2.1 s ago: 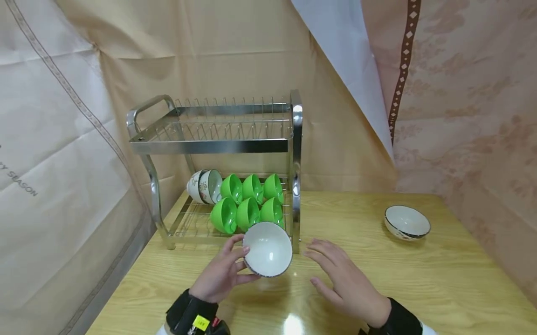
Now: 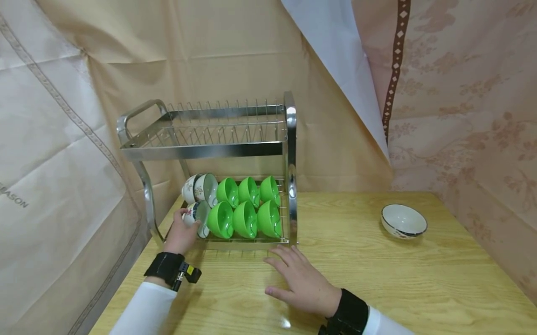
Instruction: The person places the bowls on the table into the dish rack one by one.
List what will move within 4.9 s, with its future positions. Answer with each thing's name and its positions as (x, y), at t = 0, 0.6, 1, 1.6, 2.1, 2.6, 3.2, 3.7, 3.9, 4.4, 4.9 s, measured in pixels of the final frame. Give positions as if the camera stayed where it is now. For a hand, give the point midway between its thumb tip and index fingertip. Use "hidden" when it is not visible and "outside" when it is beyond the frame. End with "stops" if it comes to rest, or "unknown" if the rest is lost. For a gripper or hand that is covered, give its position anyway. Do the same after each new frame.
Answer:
white dark-rimmed ceramic bowl: (404, 221) (404, 221) (404, 221) (404, 221) (404, 221) (403, 220) (403, 221) (379, 225) (358, 231) (314, 265) (313, 260)
left hand: (193, 215) (201, 214) (263, 236) (297, 241) (294, 238) (292, 237) (293, 236) (294, 236) (294, 236) (302, 244) (298, 244)
right hand: (266, 273) (271, 270) (307, 259) (340, 241) (366, 229) (394, 233) (398, 233) (377, 236) (357, 247) (322, 294) (323, 289)

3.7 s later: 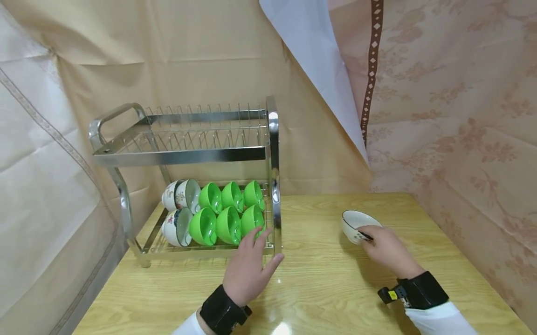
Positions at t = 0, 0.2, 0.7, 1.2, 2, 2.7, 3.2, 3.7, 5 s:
white dark-rimmed ceramic bowl: (360, 226) (340, 232) (298, 268) (296, 264) (238, 254) (158, 216) (162, 217) (163, 220) (167, 225)
left hand: (278, 240) (278, 240) (286, 247) (282, 248) (226, 243) (165, 217) (169, 216) (164, 212) (166, 212)
right hand: (358, 237) (339, 248) (306, 297) (307, 292) (292, 280) (266, 278) (258, 281) stops

